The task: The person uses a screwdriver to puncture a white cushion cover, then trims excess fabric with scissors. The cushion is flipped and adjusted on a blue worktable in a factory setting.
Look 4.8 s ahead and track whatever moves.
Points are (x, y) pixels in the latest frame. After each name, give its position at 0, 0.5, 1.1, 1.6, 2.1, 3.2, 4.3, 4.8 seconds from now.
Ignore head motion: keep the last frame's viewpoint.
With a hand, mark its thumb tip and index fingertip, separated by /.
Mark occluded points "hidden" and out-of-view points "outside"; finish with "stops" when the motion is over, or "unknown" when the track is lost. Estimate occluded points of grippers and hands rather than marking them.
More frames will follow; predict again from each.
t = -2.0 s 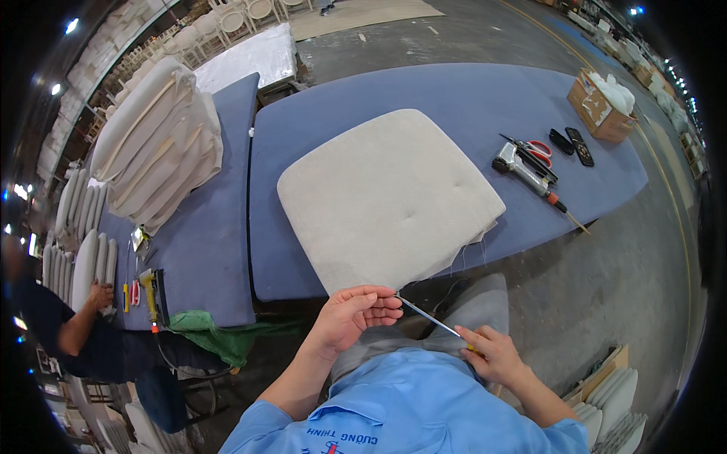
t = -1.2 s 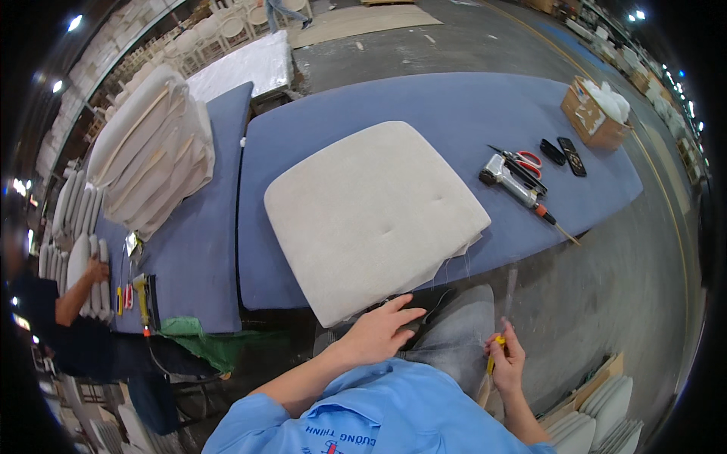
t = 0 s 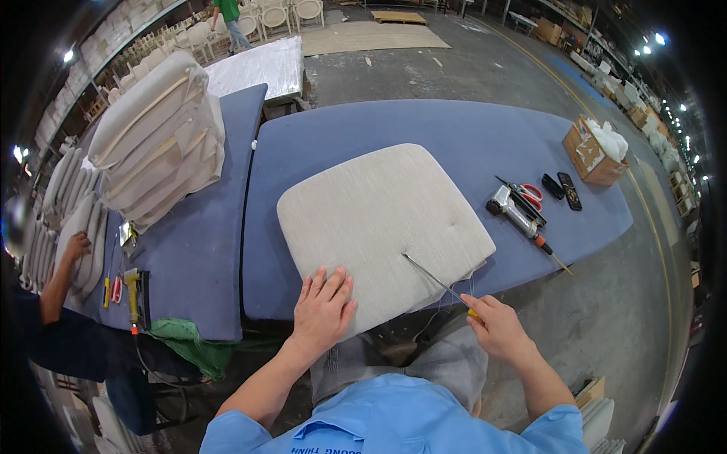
long screwdriver with yellow and black handle: (451, 292) (454, 286) (460, 280) (448, 292) (447, 299) (448, 292) (444, 303) (445, 292)
left hand: (351, 303)/(349, 280) (403, 286)/(397, 259) stops
right hand: (472, 319)/(466, 297) (481, 314)/(473, 292) (491, 309)/(474, 282) (468, 320)/(461, 298) (464, 322)/(457, 303) (470, 320)/(463, 297) (459, 324)/(450, 308) (460, 314)/(461, 310)

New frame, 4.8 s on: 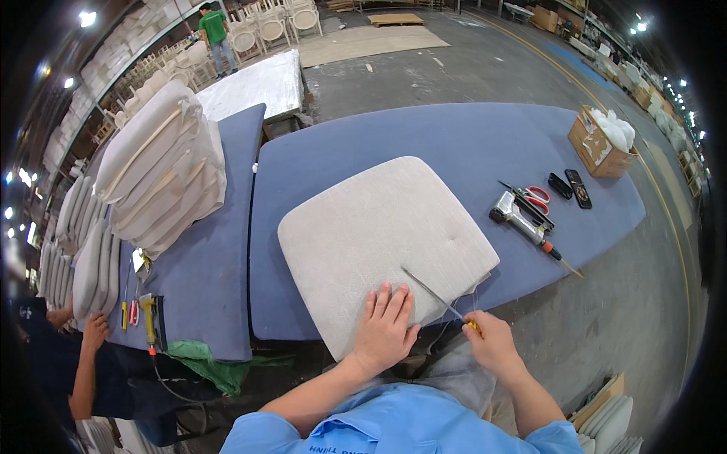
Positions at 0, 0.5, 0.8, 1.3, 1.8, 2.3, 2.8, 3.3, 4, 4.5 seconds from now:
long screwdriver with yellow and black handle: (448, 306) (445, 314) (444, 325) (487, 374) (510, 339) (489, 314) (484, 320) (490, 311) (497, 305) (503, 299)
left hand: (413, 324)/(407, 293) (423, 315)/(403, 274) (421, 302)/(415, 271) (441, 350)/(452, 343) (456, 321)/(460, 283) (404, 328)/(426, 292) (438, 301)/(434, 273) (438, 301)/(433, 280) stops
right hand: (463, 329)/(464, 324) (454, 326)/(452, 333) (449, 323)/(448, 337) (501, 390)/(501, 389) (499, 350)/(502, 346) (497, 351)/(501, 327) (501, 354)/(503, 328) (515, 345)/(512, 321) (526, 335)/(516, 312) (532, 326)/(518, 303)

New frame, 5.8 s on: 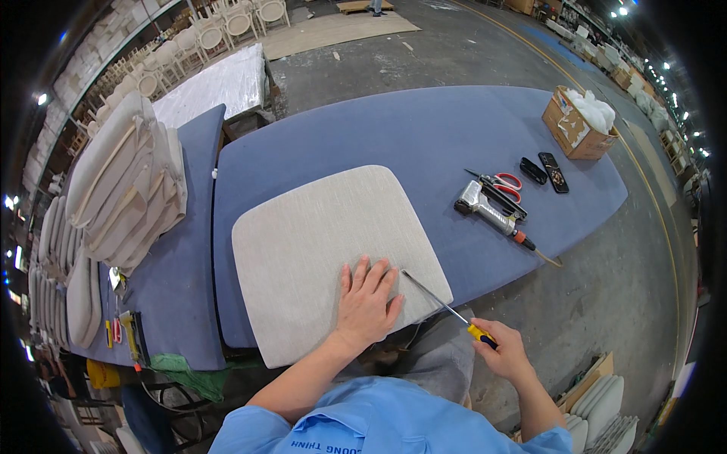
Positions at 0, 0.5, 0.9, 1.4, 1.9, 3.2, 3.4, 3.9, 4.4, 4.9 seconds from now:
white fabric seat cushion: (337, 260) (337, 260) (337, 260) (337, 260) (337, 260) (337, 260) (337, 260) (337, 260) (313, 255) (289, 212)
long screwdriver with yellow and black handle: (457, 314) (455, 313) (451, 315) (452, 310) (444, 326) (481, 301) (503, 306) (467, 231) (470, 246) (470, 246)
left hand: (399, 298)/(393, 273) (399, 297)/(393, 271) (400, 296)/(393, 270) (398, 296)/(391, 270) (399, 296)/(404, 267) (413, 217)/(399, 203) (470, 357)/(484, 343) (270, 370)/(278, 372) (168, 294)/(180, 283) (159, 252)/(160, 240)
right hand: (475, 344)/(474, 319) (477, 344)/(476, 321) (468, 344)/(467, 322) (471, 334)/(477, 326) (456, 334)/(447, 349) (490, 315)/(481, 322) (507, 326)/(499, 329) (463, 249)/(467, 236) (461, 181)/(427, 196) (445, 122)/(428, 143)

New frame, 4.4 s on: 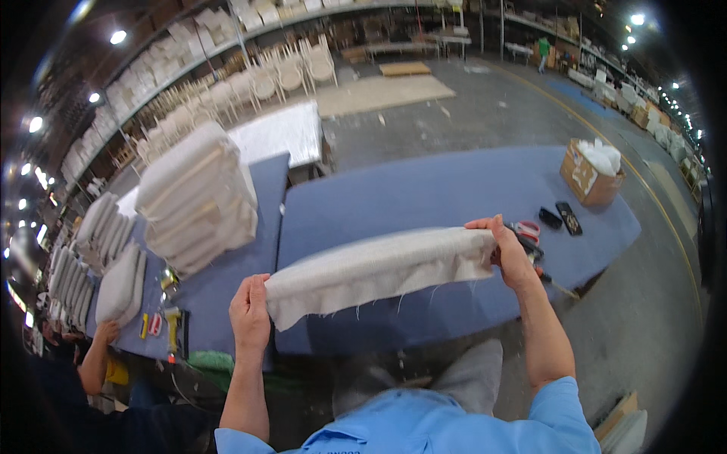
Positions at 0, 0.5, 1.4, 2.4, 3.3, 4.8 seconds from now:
white fabric seat cushion: (381, 270) (366, 237) (394, 243) (429, 255) (407, 256) (386, 244)
left hand: (257, 280)/(265, 277) (258, 245)/(256, 238) (261, 268)/(280, 239) (313, 303)/(321, 276) (289, 299)/(299, 282) (239, 285)/(249, 282)
right hand: (490, 217)/(467, 231) (479, 176)/(468, 193) (513, 179)/(493, 192) (517, 165)/(496, 191) (505, 159)/(488, 187) (540, 193)/(537, 200)

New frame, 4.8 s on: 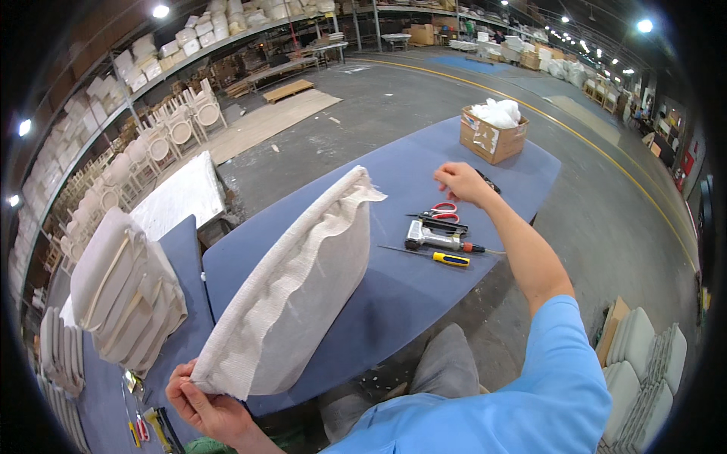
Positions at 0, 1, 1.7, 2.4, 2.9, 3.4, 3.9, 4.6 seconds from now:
white fabric seat cushion: (295, 289) (260, 309) (240, 341) (237, 348) (247, 331) (261, 302) (268, 296) (274, 290)
red-handled scissors: (437, 212) (445, 169) (194, 317) (183, 326) (178, 293) (457, 205) (456, 215) (464, 213)
left hand: (180, 385)/(187, 378) (182, 370)/(181, 361) (188, 362)/(192, 356) (186, 357)/(192, 353) (174, 365)/(185, 356) (176, 374)/(183, 341) (166, 369)/(179, 355) (169, 365)/(174, 353)
right hand: (433, 174)/(433, 181) (445, 175)/(444, 170) (253, 293)/(215, 267) (237, 298)/(208, 279) (244, 265)/(208, 240) (457, 209)/(463, 213) (461, 202)/(464, 198) (364, 174)/(334, 192)

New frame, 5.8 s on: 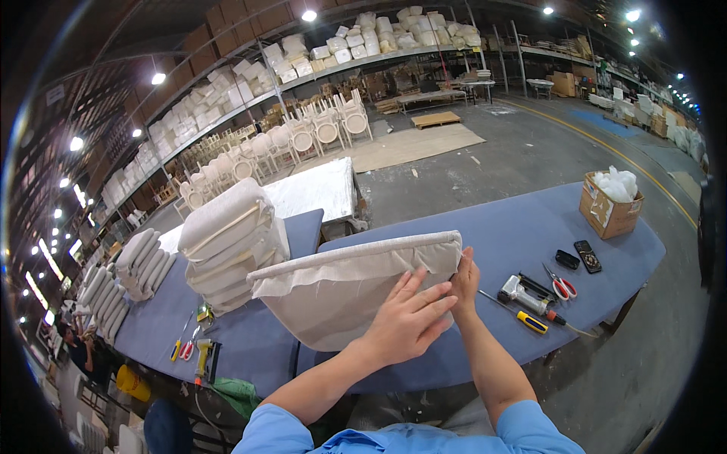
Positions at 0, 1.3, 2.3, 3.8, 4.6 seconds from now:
white fabric seat cushion: (354, 291) (372, 297) (369, 289) (370, 351) (376, 338)
left hand: (440, 324)/(453, 299) (393, 284)/(394, 248) (317, 333)/(306, 317) (305, 390)/(328, 381) (306, 363)/(307, 360)
right hand: (470, 248)/(442, 257) (459, 248)/(447, 257) (456, 220)/(445, 222) (445, 348)/(451, 337) (476, 316)/(478, 310)

